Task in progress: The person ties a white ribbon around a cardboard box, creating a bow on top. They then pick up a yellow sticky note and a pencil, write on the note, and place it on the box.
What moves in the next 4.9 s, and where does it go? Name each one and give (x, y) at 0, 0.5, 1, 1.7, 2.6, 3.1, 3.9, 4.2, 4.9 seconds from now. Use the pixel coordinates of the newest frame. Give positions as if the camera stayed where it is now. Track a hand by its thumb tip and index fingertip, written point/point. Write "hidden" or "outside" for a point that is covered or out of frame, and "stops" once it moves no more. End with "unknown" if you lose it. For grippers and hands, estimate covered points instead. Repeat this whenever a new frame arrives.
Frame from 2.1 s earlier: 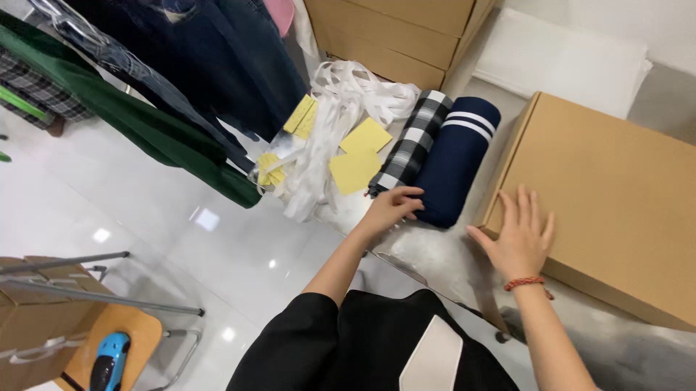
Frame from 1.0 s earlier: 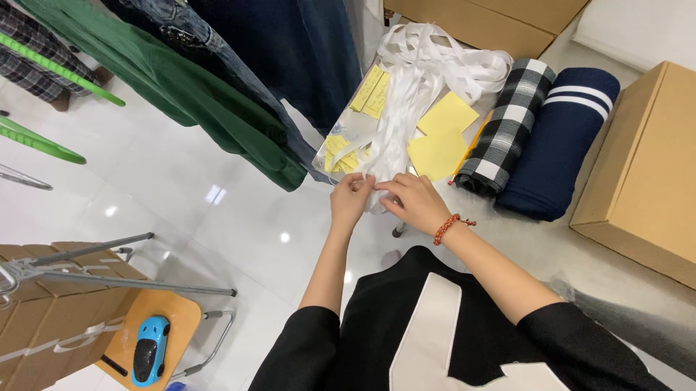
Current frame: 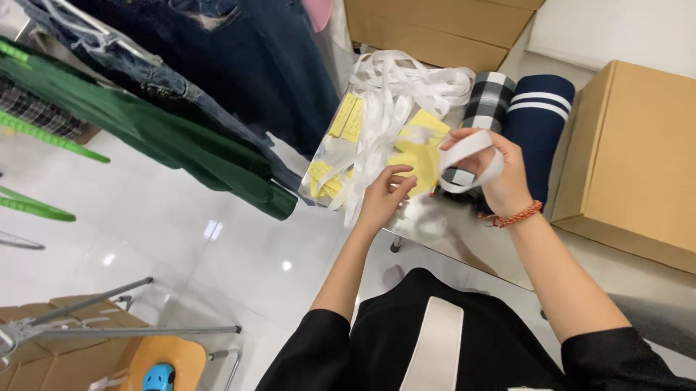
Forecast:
long white ribbon: (457, 152) (564, 147) (648, 215) outside outside outside outside outside outside
left hand: (416, 179)/(411, 171) (472, 162)/(480, 155) (543, 169)/(552, 159) outside outside outside outside outside outside
right hand: (470, 136)/(453, 134) outside/(669, 117) outside outside outside outside outside outside outside

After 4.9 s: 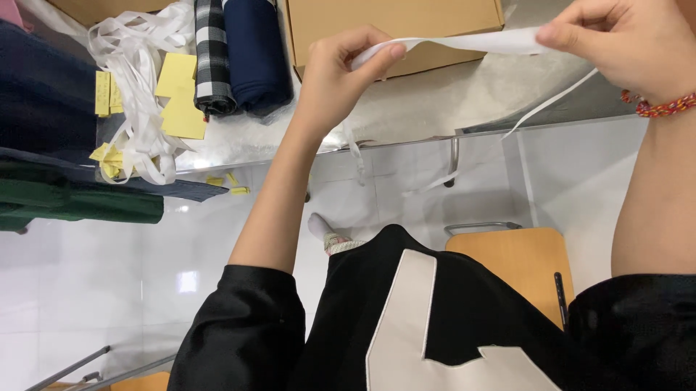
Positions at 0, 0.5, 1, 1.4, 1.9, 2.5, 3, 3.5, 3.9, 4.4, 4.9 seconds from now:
flat cardboard box: (394, 24) (394, 24) (394, 24) (394, 24) (394, 24) (394, 24) (394, 24) (394, 24) (394, 24) (409, 36) outside
long white ribbon: (473, 42) (455, 87) (447, 76) (420, 44) outside outside outside outside (396, 4) (402, 10) outside
left hand: (401, 47)/(390, 69) (413, 109)/(407, 124) (363, 87)/(354, 105) (304, 57)/(295, 75) (284, 0)/(279, 16) outside/(281, 6) outside/(285, 9) (285, 2)/(290, 21) (291, 29)/(296, 43) (291, 35)/(292, 44) outside
right hand: (539, 30)/(549, 43) (498, 51)/(504, 66) (536, 52)/(558, 75) (537, 24)/(546, 42) outside outside outside outside outside (516, 1)/(505, 10) outside

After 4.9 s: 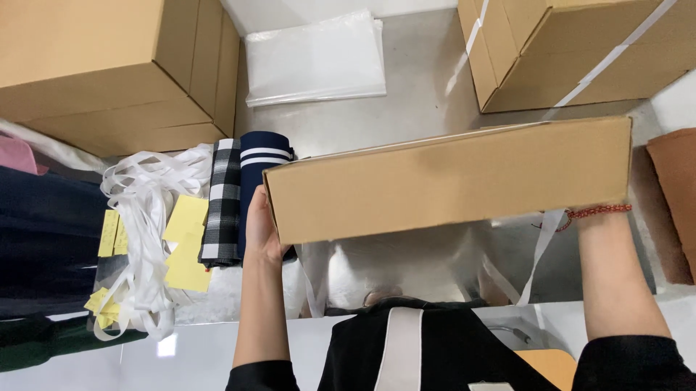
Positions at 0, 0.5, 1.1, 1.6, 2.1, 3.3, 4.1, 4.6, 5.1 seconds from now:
flat cardboard box: (446, 179) (422, 101) (417, 107) stops
long white ribbon: (435, 139) (536, 152) (492, 168) (486, 175) (472, 183) (439, 181) (425, 184) (419, 185) (413, 191)
left hand: (280, 179)/(288, 182) (263, 132)/(262, 139) (252, 144)/(262, 159) (285, 164)/(286, 173) (285, 169)/(285, 173) (384, 192)/(384, 205) (427, 183)/(423, 191) (431, 194)/(432, 188) (403, 198)/(412, 186)
right hand: (532, 146)/(529, 146) (556, 83)/(560, 92) (510, 133)/(502, 140) (507, 141)/(497, 141) (486, 158)/(480, 157) (425, 180)/(427, 185) (411, 191)/(411, 186) (420, 193)/(432, 186) (417, 203)/(415, 200)

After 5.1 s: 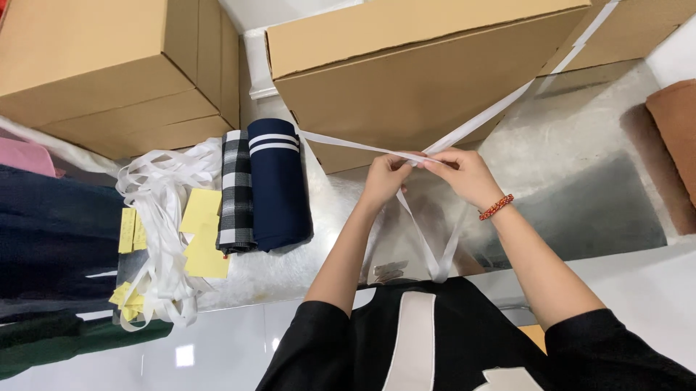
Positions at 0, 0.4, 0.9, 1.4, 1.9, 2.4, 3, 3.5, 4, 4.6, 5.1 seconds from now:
flat cardboard box: (415, 81) (415, 81) (415, 81) (415, 81) (415, 81) (415, 81) (415, 81) (415, 81) (414, 68) (406, 66) (415, 60)
long white ribbon: (420, 157) (418, 156) (416, 146) (421, 144) (416, 146) (412, 151) (426, 134) (409, 129) (407, 126) (402, 118) (388, 107)
left hand: (411, 167)/(419, 156) (382, 188)/(404, 179) (406, 131)/(444, 119) outside outside (410, 109)/(397, 92) (427, 14)/(401, 28) (413, 18)/(393, 25) (422, 15)/(412, 2) (411, 44)/outside outside
right hand: (425, 167)/(423, 165) (426, 154)/(430, 162) (422, 155)/(430, 160) (424, 161)/(416, 166) (422, 155)/(438, 165) (423, 155)/(431, 164) (430, 156)/(414, 161) (402, 158)/(394, 163) (395, 154)/(387, 161) (403, 175)/(391, 177) (441, 162)/(454, 158)

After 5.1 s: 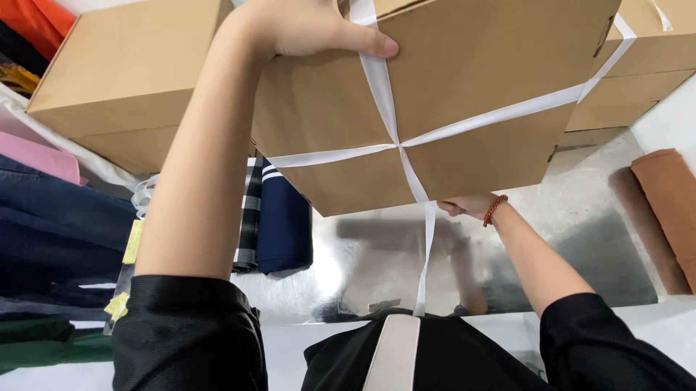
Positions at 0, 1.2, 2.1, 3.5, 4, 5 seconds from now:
flat cardboard box: (424, 109) (431, 180) (423, 192) (422, 186) (428, 192) (428, 192)
long white ribbon: (398, 146) (436, 124) (430, 198) (429, 187) (430, 193) (430, 196)
left hand: (392, 50)/(373, 44) (399, 218)/(431, 136) (420, 262)/(437, 249) (426, 220)/(423, 194) (429, 207)/(425, 182) (424, 202)/(421, 180)
right hand: (442, 199)/(455, 197) (495, 50)/(444, 60) (442, 228)/(427, 228) (433, 135)/(442, 106) (432, 121)/(427, 119) (431, 116)/(427, 114)

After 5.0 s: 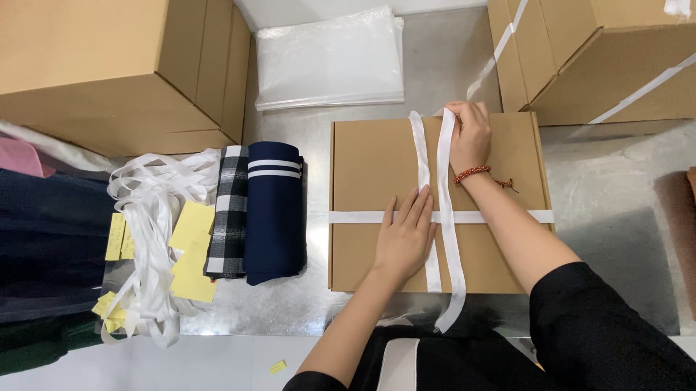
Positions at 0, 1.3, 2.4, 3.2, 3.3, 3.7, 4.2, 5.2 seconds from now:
long white ribbon: (440, 215) (444, 214) (437, 203) (438, 212) (437, 219) (443, 221) (442, 233) (442, 225)
left hand: (433, 223)/(431, 197) (432, 217)/(432, 188) (428, 216)/(427, 193) (452, 253)/(450, 251) (451, 258)/(451, 260) (462, 281)/(460, 287) (422, 261)/(422, 248) (352, 225)/(341, 206)
right hand: (451, 111)/(445, 110) (461, 323)/(453, 316) (453, 163)/(458, 158) (460, 212)/(466, 187) (457, 276)/(454, 209) (466, 282)/(457, 271) (481, 320)/(465, 313) (562, 256)/(554, 245)

